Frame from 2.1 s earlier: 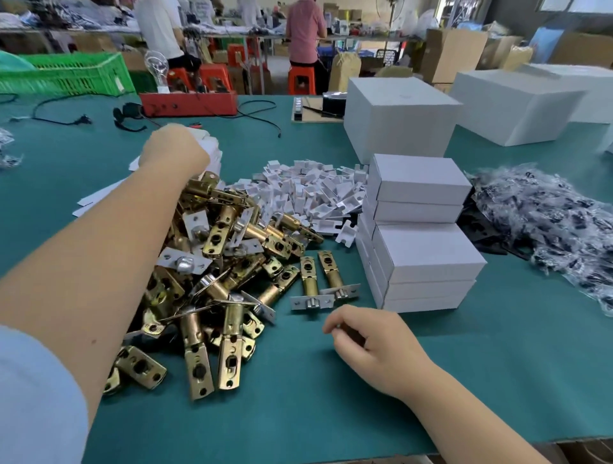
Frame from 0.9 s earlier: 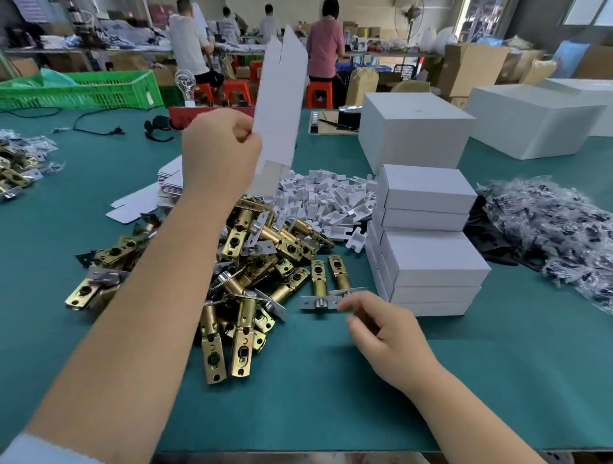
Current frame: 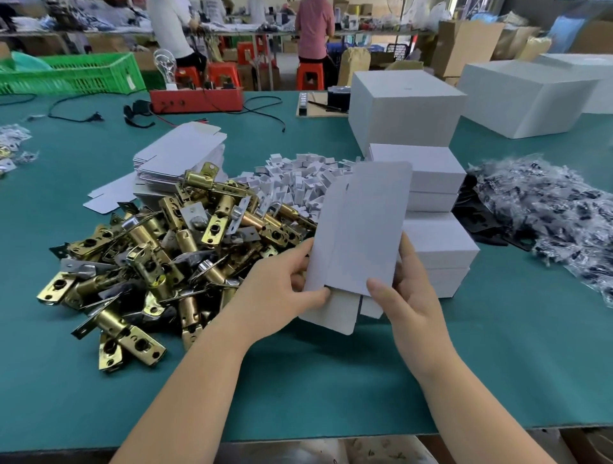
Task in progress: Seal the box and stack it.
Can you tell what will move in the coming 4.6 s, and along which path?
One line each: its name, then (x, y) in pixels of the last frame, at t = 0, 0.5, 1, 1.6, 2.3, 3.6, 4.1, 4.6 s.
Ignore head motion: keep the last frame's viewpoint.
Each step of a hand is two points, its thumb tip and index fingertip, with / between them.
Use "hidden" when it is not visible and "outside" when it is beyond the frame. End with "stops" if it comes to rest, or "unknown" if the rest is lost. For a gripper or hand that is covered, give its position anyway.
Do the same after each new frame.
small white cardboard box: (360, 239) (365, 245) (359, 238) (352, 249) (350, 300) (333, 255) (343, 238) (341, 248)
left hand: (335, 289)/(344, 231) (322, 295)/(343, 253) (315, 292)/(328, 246) (332, 274)/(347, 264) (340, 270)/(360, 277) (328, 248)/(347, 256) (307, 235)/(346, 234) (332, 258)/(344, 259)
right hand: (368, 279)/(377, 224) (368, 286)/(351, 243) (350, 287)/(365, 233) (355, 280)/(353, 262) (370, 269)/(351, 272) (379, 261)/(364, 280) (380, 260)/(370, 263) (361, 278)/(367, 251)

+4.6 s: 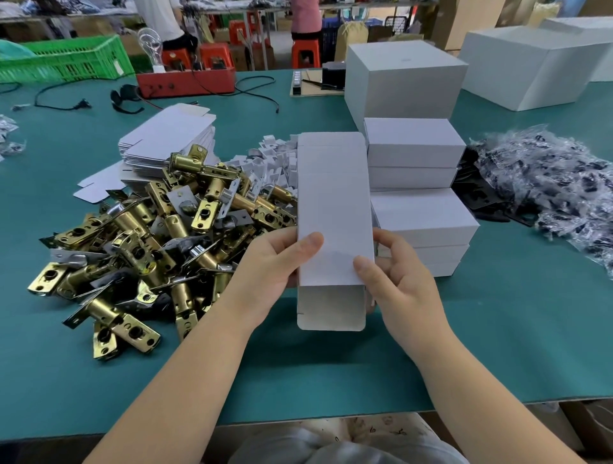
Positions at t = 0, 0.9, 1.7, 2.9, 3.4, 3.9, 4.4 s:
small white cardboard box: (334, 228) (347, 213) (356, 216) (341, 335) (340, 278) (343, 258) (339, 237)
left hand: (325, 238)/(338, 239) (329, 247)/(319, 201) (332, 252)/(332, 203) (317, 241)/(325, 235) (324, 217)/(328, 201) (331, 187)/(323, 192) (328, 170)/(334, 171)
right hand: (355, 258)/(362, 230) (361, 266)/(374, 203) (351, 268)/(386, 213) (349, 267)/(338, 237) (366, 218)/(364, 214) (353, 191)/(367, 143) (349, 173)/(354, 154)

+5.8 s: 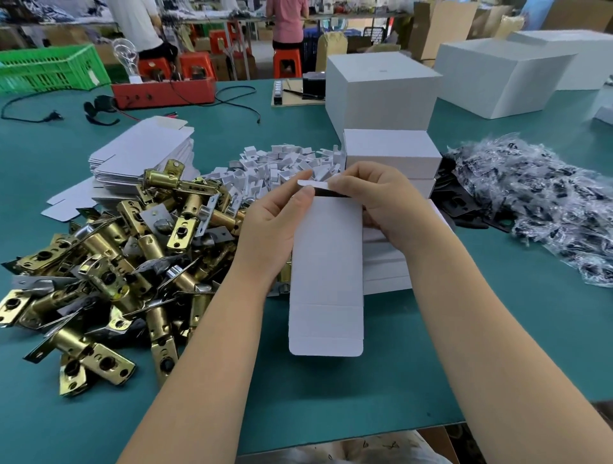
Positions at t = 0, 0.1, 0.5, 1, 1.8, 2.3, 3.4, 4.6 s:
small white cardboard box: (327, 260) (327, 261) (321, 262) (319, 264) (332, 258) (342, 258) (322, 261) (332, 216)
left hand: (306, 189)/(313, 170) (307, 188)/(312, 169) (306, 186)/(307, 166) (299, 187)/(314, 182) (312, 194)/(311, 173) (309, 191)/(309, 171) (336, 208)/(350, 210) (363, 243)/(294, 174)
right hand: (326, 183)/(333, 190) (326, 182)/(325, 188) (323, 189)/(312, 181) (322, 194)/(309, 184) (339, 188)/(329, 185) (329, 185)/(334, 189) (326, 189)/(311, 183) (359, 168)/(337, 164)

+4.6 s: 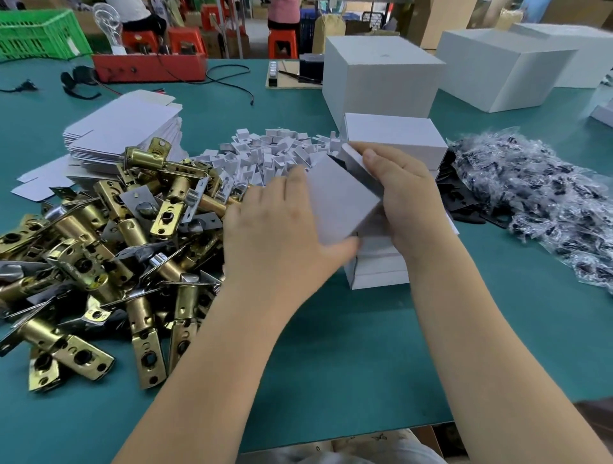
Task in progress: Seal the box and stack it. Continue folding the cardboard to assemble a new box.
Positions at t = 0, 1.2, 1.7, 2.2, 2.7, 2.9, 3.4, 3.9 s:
small white cardboard box: (330, 206) (319, 200) (321, 201) (323, 192) (308, 239) (311, 258) (315, 274) (328, 279)
left hand: (364, 236)/(291, 159) (342, 220)/(293, 154) (351, 219)/(314, 152) (306, 209)/(306, 149) (291, 225)/(314, 178) (291, 208)/(301, 231) (275, 223)/(316, 224) (280, 238)/(300, 209)
right hand: (361, 156)/(339, 150) (330, 160)/(317, 125) (333, 168)/(326, 128) (334, 161)/(339, 168) (323, 256)/(350, 181) (309, 281)/(341, 219) (334, 280)/(354, 246) (348, 266)/(379, 245)

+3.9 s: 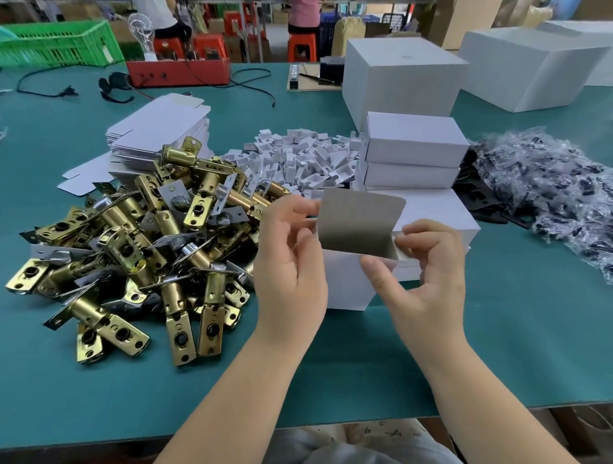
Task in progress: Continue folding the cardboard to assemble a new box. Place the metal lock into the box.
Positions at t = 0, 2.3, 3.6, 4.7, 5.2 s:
small white cardboard box: (350, 268) (356, 291) (385, 273) (357, 279) (322, 268)
pair of brass door latches: hidden (310, 261) (368, 219) (354, 246) (317, 237)
left hand: (304, 229)/(325, 200) (337, 214)/(327, 221) (375, 199)/(360, 168) (373, 267)/(366, 223) (335, 264)/(328, 213)
right hand: (369, 257)/(399, 237) (365, 277)/(381, 254) (358, 267)/(376, 236) (414, 241)/(392, 225) (368, 241)/(351, 213)

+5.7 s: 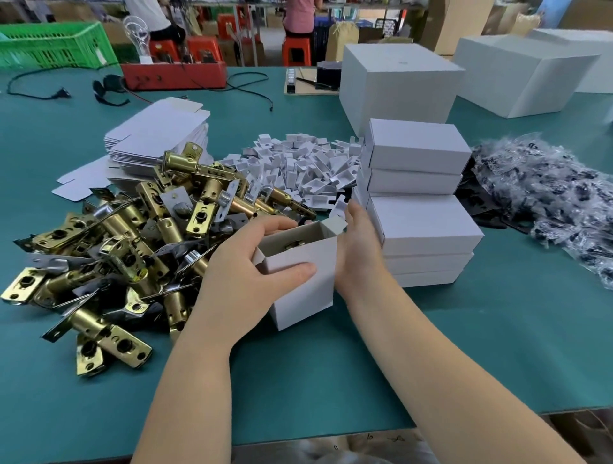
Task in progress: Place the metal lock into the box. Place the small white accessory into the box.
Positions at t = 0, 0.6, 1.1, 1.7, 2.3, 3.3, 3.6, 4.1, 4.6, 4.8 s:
small white cardboard box: (302, 277) (300, 276) (345, 277) (362, 291) (358, 286) (367, 278) stops
pair of brass door latches: (295, 246) (295, 248) (340, 260) (351, 261) (361, 262) (368, 252) stops
small white plastic clip: (339, 207) (342, 191) (348, 162) (361, 262) hidden hidden hidden hidden hidden hidden
black strike plate: hidden hidden hidden hidden hidden (474, 209) (470, 212) (484, 204) (475, 180) (399, 207)
left hand: (314, 268)/(301, 223) (315, 270)/(306, 228) (356, 283)/(348, 233) (377, 299)/(368, 233) (374, 296)/(361, 228) (376, 286)/(364, 239) stops
right hand: (343, 198)/(329, 211) (324, 193)/(311, 205) (359, 171)/(353, 198) (374, 244)/(398, 245) (425, 237)/(413, 204) (457, 210)/(470, 200) (456, 222)/(466, 203) (480, 206)/(493, 178) (452, 177)/(458, 151) (383, 203)/(375, 200)

